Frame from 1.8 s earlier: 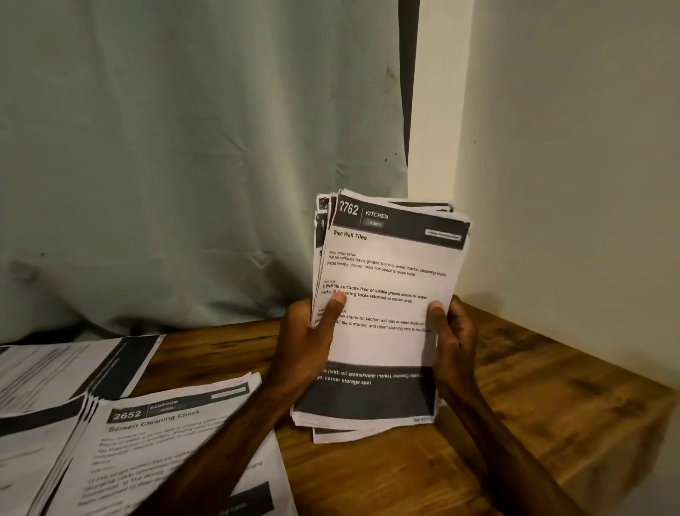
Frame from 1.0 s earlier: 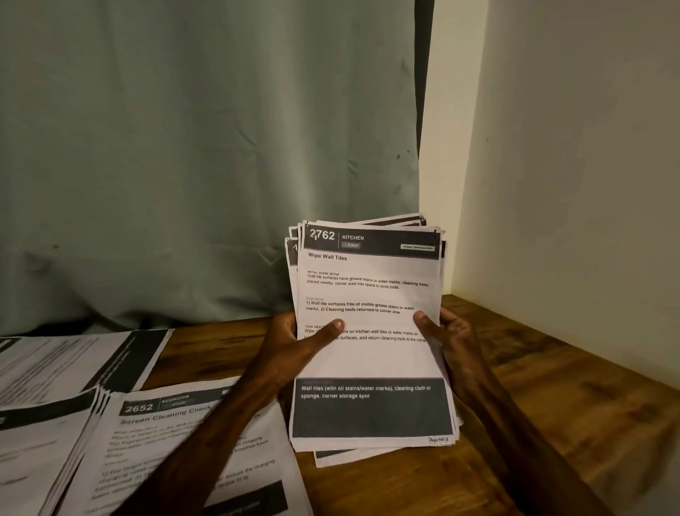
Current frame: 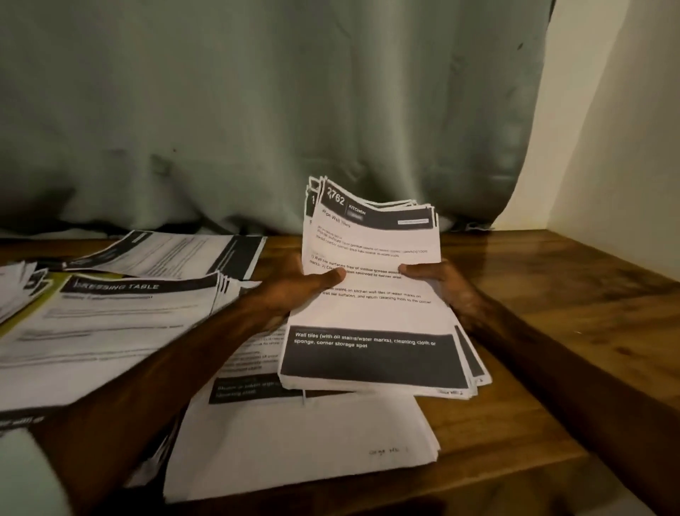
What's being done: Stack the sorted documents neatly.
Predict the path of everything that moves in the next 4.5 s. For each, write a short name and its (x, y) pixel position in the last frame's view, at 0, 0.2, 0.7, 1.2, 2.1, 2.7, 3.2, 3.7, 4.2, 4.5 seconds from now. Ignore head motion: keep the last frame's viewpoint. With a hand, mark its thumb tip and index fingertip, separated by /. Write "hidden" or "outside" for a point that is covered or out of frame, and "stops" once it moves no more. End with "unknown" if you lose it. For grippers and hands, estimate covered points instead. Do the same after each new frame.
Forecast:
printed sheets headed 2762 Wipe Wall Tiles: (374, 289) (373, 287) (376, 282) (376, 279) (378, 275) (375, 274) (377, 273) stops
left hand: (347, 272)/(342, 256) (343, 274)/(337, 261) (342, 269)/(336, 261) (323, 251)/(324, 243) (316, 245)/(313, 237) (309, 248)/(308, 238) (310, 243)/(309, 237) (309, 236)/(311, 238) (314, 245)/(306, 244) (313, 246)/(307, 246)
right hand: (401, 273)/(386, 259) (410, 268)/(394, 259) (418, 263)/(404, 251) (421, 254)/(416, 242) (434, 240)/(427, 235) (441, 234)/(430, 230) (442, 233)/(431, 230) stops

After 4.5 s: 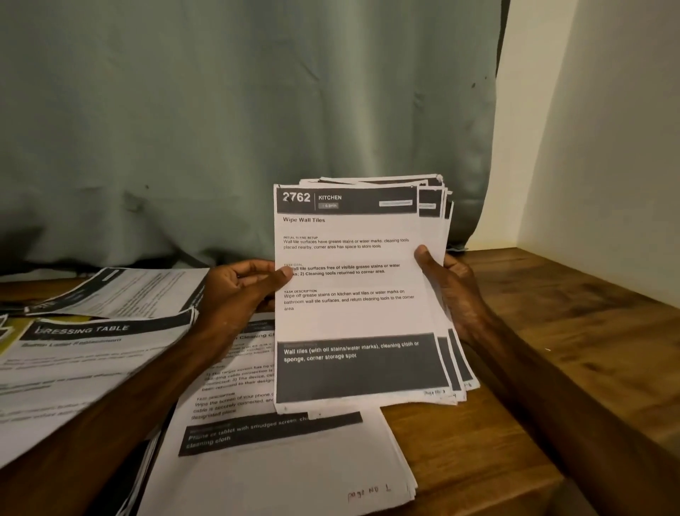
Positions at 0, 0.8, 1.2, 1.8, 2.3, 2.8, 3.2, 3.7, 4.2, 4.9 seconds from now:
printed sheets headed 2762 Wipe Wall Tiles: (354, 291) (351, 290) (342, 285) (346, 288) (350, 289) (347, 288) (338, 287) (337, 284) (346, 291) (321, 277)
printed kitchen sink cleaning sheet: hidden (438, 282) (435, 296) (447, 307) (452, 313) (448, 311) (446, 275) (445, 274) (436, 289) hidden
left hand: (288, 273)/(283, 272) (293, 276)/(295, 269) (287, 273)/(288, 268) (293, 277)/(292, 271) (292, 277)/(293, 270) (291, 276)/(292, 269) (284, 272)/(283, 266) (285, 272)/(285, 266) (293, 277)/(291, 272) (268, 251)/(269, 258)
right hand: (419, 256)/(409, 254) (425, 249)/(417, 246) (431, 257)/(426, 258) (436, 265)/(434, 265) (438, 271)/(439, 269) (459, 259)/(455, 268) (491, 233)/(476, 251) (487, 235)/(471, 242) (436, 247)/(425, 249) (435, 270)/(434, 281)

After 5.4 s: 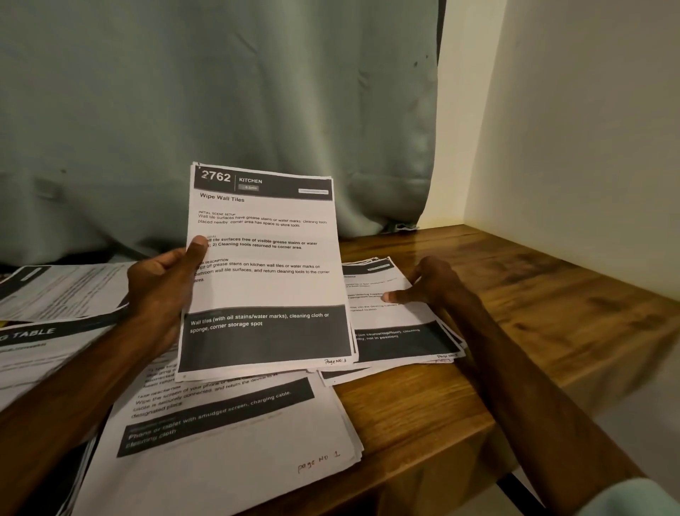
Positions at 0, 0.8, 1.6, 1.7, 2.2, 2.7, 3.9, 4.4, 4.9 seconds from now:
printed Store Cleaning Spray Bottle sheet: (388, 313) (388, 265) (372, 226) (372, 227) (369, 229) (371, 224) hidden hidden hidden
printed kitchen task sheet: hidden (396, 329) (396, 329) (396, 329) (396, 329) (396, 329) (396, 329) (388, 291) (377, 238)
left hand: (208, 242)/(209, 250) (207, 241)/(209, 247) (201, 238)/(204, 246) (201, 237)/(204, 246) (196, 233)/(199, 242) (199, 233)/(203, 241) (197, 242)/(205, 245) stops
right hand: (377, 299)/(405, 290) (403, 234)/(400, 247) (414, 213)/(399, 216) (414, 212)/(399, 215) (407, 212)/(393, 216) (409, 215)/(398, 219) (380, 286)/(411, 293) (396, 277)/(409, 278) (415, 224)/(406, 239)

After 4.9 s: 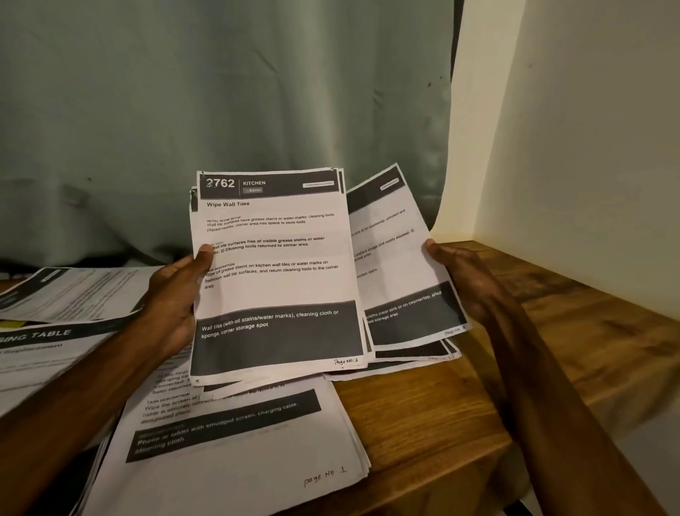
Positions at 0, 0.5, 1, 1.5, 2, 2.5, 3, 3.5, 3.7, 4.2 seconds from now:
printed sheets headed 2762 Wipe Wall Tiles: (278, 270) (282, 261) (297, 269) (274, 268) (270, 262) (274, 266) (281, 272) (270, 273) (270, 262) (269, 266)
printed kitchen task sheet: (395, 261) (393, 244) (401, 265) hidden hidden hidden hidden hidden hidden hidden
printed Dressing Table lotion sheet: hidden hidden (401, 343) (401, 343) (401, 343) (395, 322) (383, 264) (412, 223) (396, 217) (345, 247)
left hand: (212, 249)/(220, 250) (215, 245)/(228, 243) (232, 255)/(245, 252) (215, 248)/(224, 247) (206, 245)/(216, 245) (209, 248)/(218, 247) (216, 252)/(228, 251) (204, 250)/(213, 252) stops
right hand: (426, 241)/(416, 256) (403, 242)/(386, 244) (382, 250)/(366, 240) (388, 259)/(381, 264) (381, 314)/(398, 294) (386, 315)/(402, 295) (409, 248)/(411, 246) (439, 259)/(443, 255) (423, 255)/(428, 258) (396, 263)/(403, 264)

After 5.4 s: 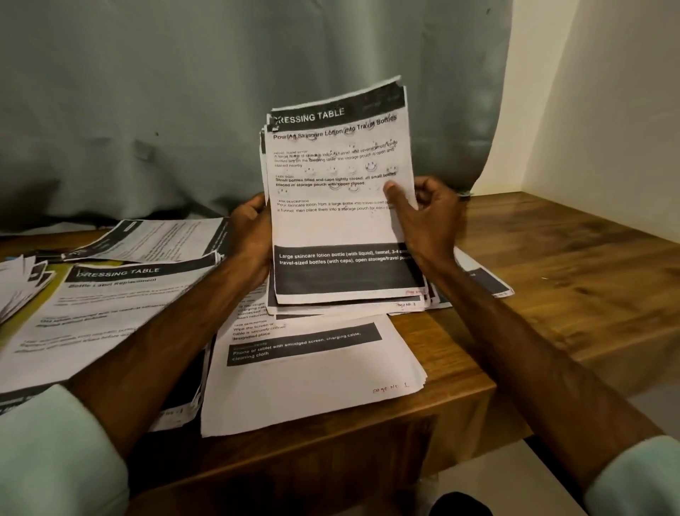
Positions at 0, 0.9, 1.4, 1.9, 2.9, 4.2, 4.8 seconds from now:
printed sheets headed 2762 Wipe Wall Tiles: (342, 304) (395, 302) (361, 287) (412, 267) (384, 205) stops
printed Dressing Table lotion sheet: (342, 194) (347, 214) (327, 209) (335, 245) (337, 254) (267, 191) (311, 209)
printed sheet headed 1670: (473, 279) (473, 279) (473, 279) (454, 229) outside (496, 134) (377, 176)
left hand: (292, 200)/(295, 196) (309, 213)/(302, 203) (290, 207)/(289, 197) (300, 236)/(300, 235) (286, 231)/(284, 249) (221, 203)/(231, 205) (258, 214)/(264, 218)
right hand: (389, 186)/(396, 185) (385, 188)/(399, 201) (423, 261)/(458, 247) (453, 242)/(471, 236) (479, 189)/(490, 186) (490, 235)/(481, 229) (395, 246)/(389, 236)

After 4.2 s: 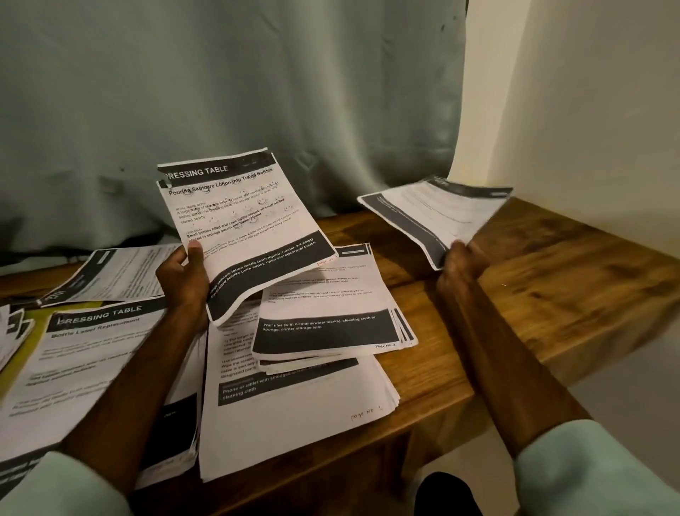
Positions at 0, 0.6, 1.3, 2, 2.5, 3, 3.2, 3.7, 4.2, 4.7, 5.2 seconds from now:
printed sheets headed 2762 Wipe Wall Tiles: (324, 303) (324, 303) (324, 303) hidden hidden hidden hidden hidden (474, 70) hidden hidden
printed Dressing Table lotion sheet: (240, 228) (285, 240) (297, 254) (323, 293) (331, 300) (330, 295) (338, 261) (408, 174) (423, 224) stops
printed sheet headed 1670: (438, 213) (336, 301) (326, 319) hidden hidden hidden hidden hidden hidden hidden hidden
left hand: (196, 239)/(206, 241) (234, 246)/(240, 248) (242, 255)/(248, 258) (272, 264)/(274, 289) (295, 289)/(280, 270) (292, 269)/(297, 267) (298, 238)/(298, 234) (360, 159)/(359, 153) (397, 157)/(388, 160) (356, 91)/(372, 124) (364, 89)/(367, 132)
right hand: (454, 246)/(446, 241) (367, 267)/(361, 257) (366, 264)/(358, 271) (376, 255)/(385, 284) (354, 285)/(377, 276) (353, 274)/(361, 277) (364, 255)/(360, 251) (453, 161)/(454, 148) (476, 173)/(475, 168) (522, 89)/(504, 124) (507, 87)/(491, 118)

